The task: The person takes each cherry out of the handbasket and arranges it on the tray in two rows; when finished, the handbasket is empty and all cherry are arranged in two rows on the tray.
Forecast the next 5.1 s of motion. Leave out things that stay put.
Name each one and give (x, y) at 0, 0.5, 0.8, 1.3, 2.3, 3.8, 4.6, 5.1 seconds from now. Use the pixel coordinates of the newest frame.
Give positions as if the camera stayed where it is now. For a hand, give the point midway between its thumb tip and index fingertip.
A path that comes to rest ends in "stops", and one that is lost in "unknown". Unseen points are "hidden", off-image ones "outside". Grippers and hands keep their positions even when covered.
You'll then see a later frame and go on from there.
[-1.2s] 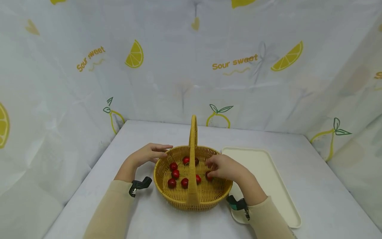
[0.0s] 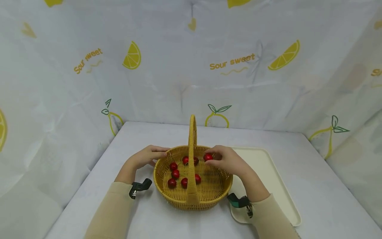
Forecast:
red cherry: (208, 158) (223, 140) (227, 142) (229, 149) stops
right hand: (210, 160) (225, 142) (230, 141) (232, 148) (231, 148) (237, 142) (227, 137) (204, 154)

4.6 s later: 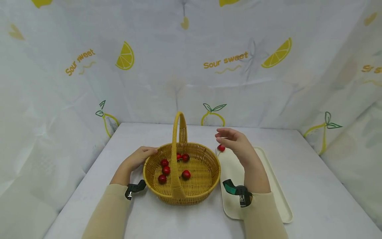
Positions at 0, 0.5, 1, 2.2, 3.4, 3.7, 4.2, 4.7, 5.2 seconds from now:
red cherry: (186, 175) (186, 175) (186, 175) (184, 170) (216, 141) (225, 139) (228, 144) (225, 152) (222, 154)
right hand: (221, 135) (198, 153) (188, 170) (189, 172) (222, 144) (231, 141) (233, 145) (230, 154) (227, 157)

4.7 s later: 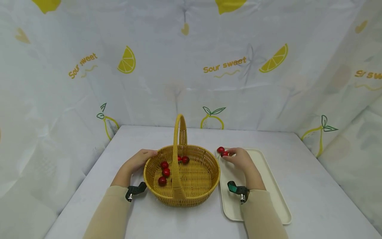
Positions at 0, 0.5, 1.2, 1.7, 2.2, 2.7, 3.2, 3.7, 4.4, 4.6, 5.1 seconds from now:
red cherry: hidden hidden hidden hidden hidden hidden hidden hidden (182, 177) (182, 174) (182, 164)
right hand: (230, 156) (226, 159) (232, 146) (229, 139) (218, 141) (197, 153) (183, 166) (181, 181) (181, 184) (180, 180) (185, 167)

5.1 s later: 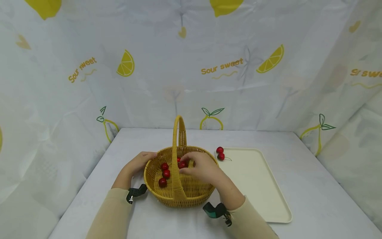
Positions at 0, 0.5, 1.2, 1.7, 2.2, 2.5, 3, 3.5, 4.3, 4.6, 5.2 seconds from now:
red cherry: (182, 165) (196, 153) (222, 140) (233, 138) (234, 141) (230, 147) (225, 161) (223, 163) stops
right hand: (184, 168) (197, 157) (224, 142) (235, 139) (237, 142) (233, 149) (228, 165) (229, 166) (232, 159) (231, 165) (231, 162)

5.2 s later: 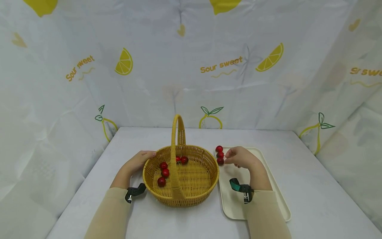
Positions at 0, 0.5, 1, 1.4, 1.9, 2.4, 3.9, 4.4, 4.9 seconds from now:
right hand: (230, 161) (222, 153) (204, 154) (189, 163) (181, 177) (179, 191) unknown

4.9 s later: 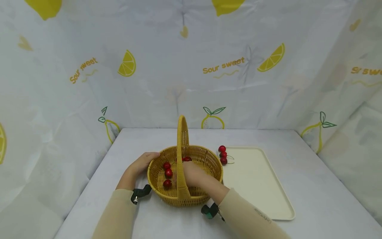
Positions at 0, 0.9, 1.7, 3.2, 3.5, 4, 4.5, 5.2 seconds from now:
red cherry: (167, 184) (193, 163) (221, 151) (226, 167) (226, 167) (226, 167) (226, 167) hidden
right hand: (183, 181) (207, 166) (235, 154) (239, 170) (238, 163) (230, 151) (214, 148) (194, 143)

